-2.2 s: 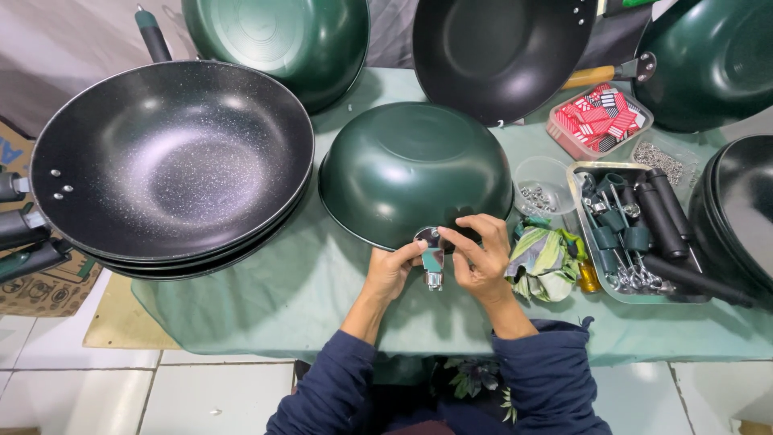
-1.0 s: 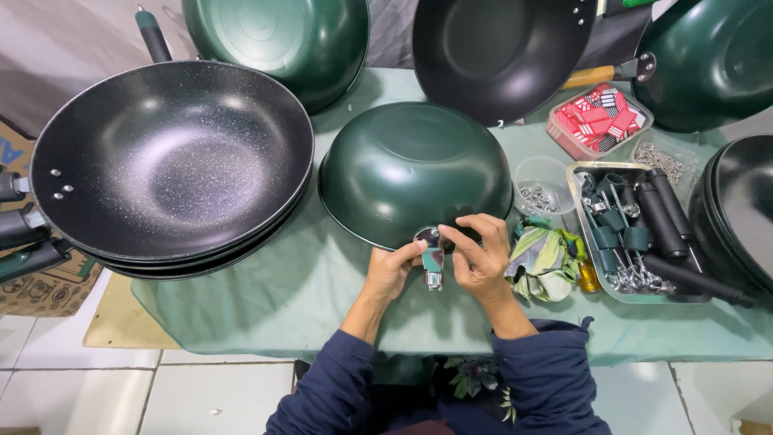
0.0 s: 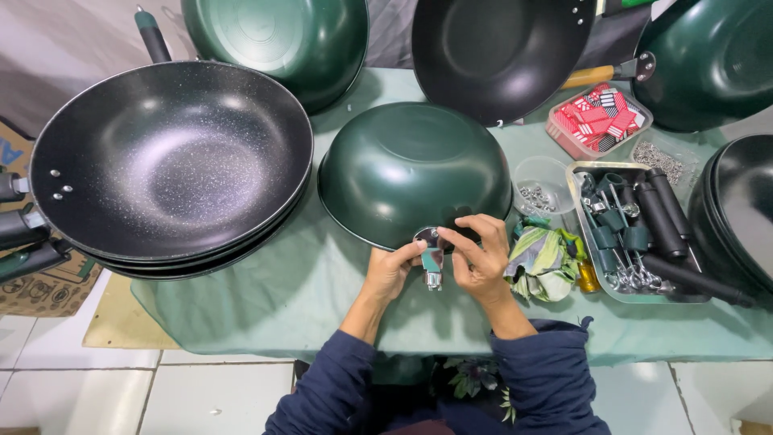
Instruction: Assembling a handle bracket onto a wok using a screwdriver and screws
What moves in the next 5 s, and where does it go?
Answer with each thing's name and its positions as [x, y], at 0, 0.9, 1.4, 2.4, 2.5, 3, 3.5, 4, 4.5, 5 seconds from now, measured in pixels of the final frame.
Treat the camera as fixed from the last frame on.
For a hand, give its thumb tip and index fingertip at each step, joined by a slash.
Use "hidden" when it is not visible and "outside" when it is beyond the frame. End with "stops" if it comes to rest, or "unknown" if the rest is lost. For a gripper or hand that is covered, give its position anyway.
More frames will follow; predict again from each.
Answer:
left hand: [427, 244]/[417, 216] [426, 245]/[416, 216] [432, 242]/[421, 212] [425, 245]/[416, 217] [425, 245]/[416, 217] [424, 245]/[416, 218] [427, 245]/[417, 216] [429, 246]/[420, 219] [423, 246]/[418, 239] [423, 245]/[418, 238]
right hand: [468, 238]/[440, 231] [467, 240]/[438, 232] [465, 239]/[439, 232] [463, 237]/[438, 232] [460, 237]/[438, 231] [439, 235]/[437, 229] [437, 234]/[438, 229] [435, 239]/[436, 233] [539, 176]/[537, 173] [536, 196]/[531, 192]

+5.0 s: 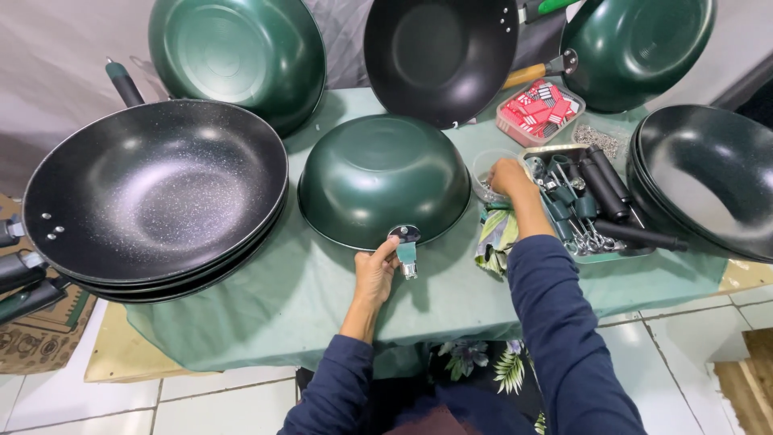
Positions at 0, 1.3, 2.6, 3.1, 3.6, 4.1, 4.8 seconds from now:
right hand: [496, 186]/[490, 184] [428, 244]/[431, 235] [415, 240]/[422, 224] [414, 240]/[422, 224] [413, 244]/[418, 221] [417, 239]/[422, 218] [512, 186]/[494, 179]

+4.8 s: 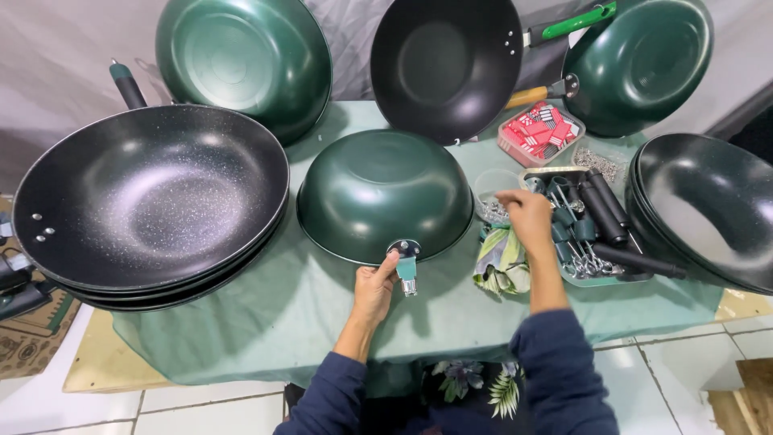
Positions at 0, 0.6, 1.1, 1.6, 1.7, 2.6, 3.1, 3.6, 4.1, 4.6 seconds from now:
small silver nut: hidden hidden hidden [440, 234] [417, 250] [410, 244] [410, 247] stops
right hand: [511, 205]/[494, 197] [484, 199]/[482, 195] [481, 200]/[485, 198] [436, 241]/[442, 240] [419, 250]/[422, 246] [411, 251]/[410, 244] [411, 250]/[417, 238] [407, 256]/[415, 243] [414, 256]/[418, 245] [432, 257]/[420, 248]

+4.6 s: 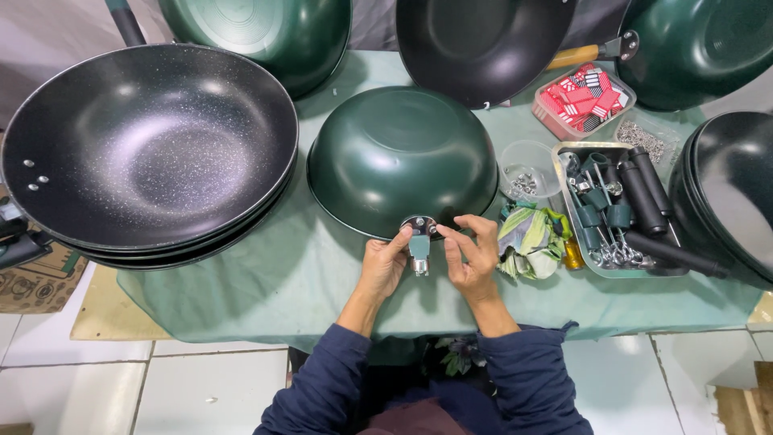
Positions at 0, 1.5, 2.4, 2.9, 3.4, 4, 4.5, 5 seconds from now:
dark green wok: [402, 162] [407, 127] [410, 125] [409, 129] stops
chrome handle bracket: [419, 245] [421, 187] [429, 190] [426, 193] stops
small silver nut: [432, 228] [438, 169] [446, 175] [441, 175] stops
left hand: [416, 226]/[417, 220] [411, 177]/[409, 157] [422, 168]/[417, 151] [416, 173]/[413, 158] [418, 174]/[414, 157] stops
right hand: [451, 239]/[438, 227] [459, 178]/[441, 167] [473, 178]/[454, 172] [464, 182]/[445, 173] stops

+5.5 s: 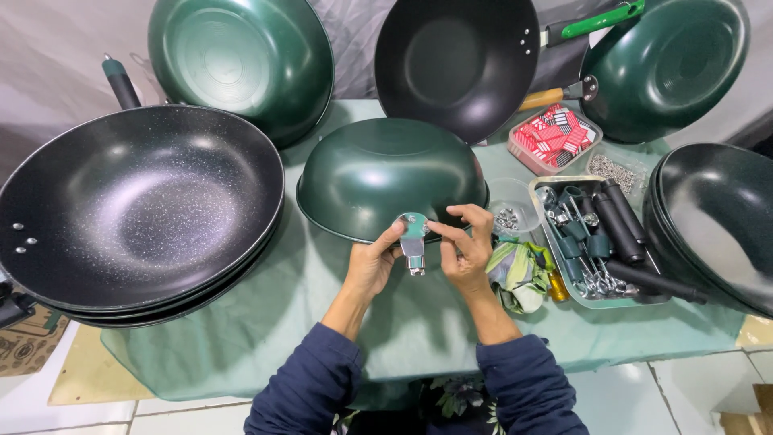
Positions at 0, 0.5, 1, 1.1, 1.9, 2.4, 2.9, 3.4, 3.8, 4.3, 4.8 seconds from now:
left hand: [404, 223]/[398, 206] [401, 223]/[398, 207] [404, 223]/[403, 210] [404, 223]/[402, 211] [405, 225]/[403, 211] [404, 225]/[402, 209] [406, 226]/[401, 206] [399, 228]/[397, 213] [398, 222]/[396, 211] [399, 222]/[398, 217] [399, 221]/[399, 226]
right hand: [453, 228]/[430, 224] [451, 228]/[429, 224] [452, 229]/[430, 224] [452, 229]/[429, 225] [455, 226]/[434, 226] [466, 223]/[442, 221] [505, 205]/[497, 199] [507, 211]/[495, 211] [509, 199]/[501, 197] [512, 202]/[506, 193] [433, 308]/[425, 315]

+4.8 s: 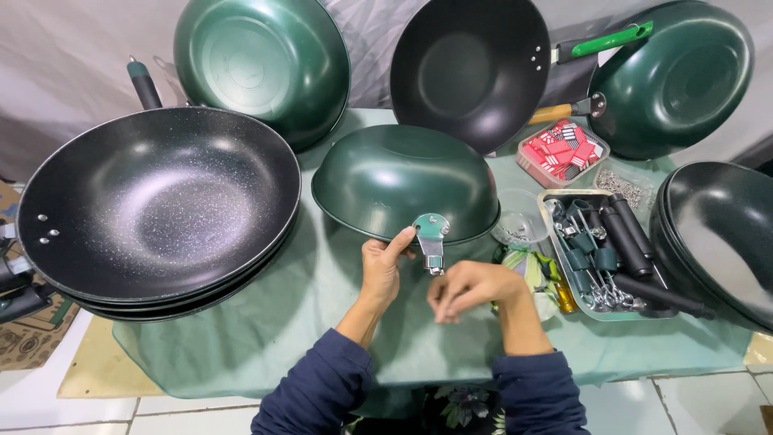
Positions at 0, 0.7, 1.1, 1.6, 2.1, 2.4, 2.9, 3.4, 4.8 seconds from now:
right hand: [446, 315]/[438, 322] [430, 238]/[430, 218] [425, 243]/[422, 219] [439, 256]/[433, 238] [426, 234]/[414, 219] [430, 235]/[417, 223] [509, 243]/[505, 247] [508, 239]/[503, 222] [503, 216]/[497, 217]

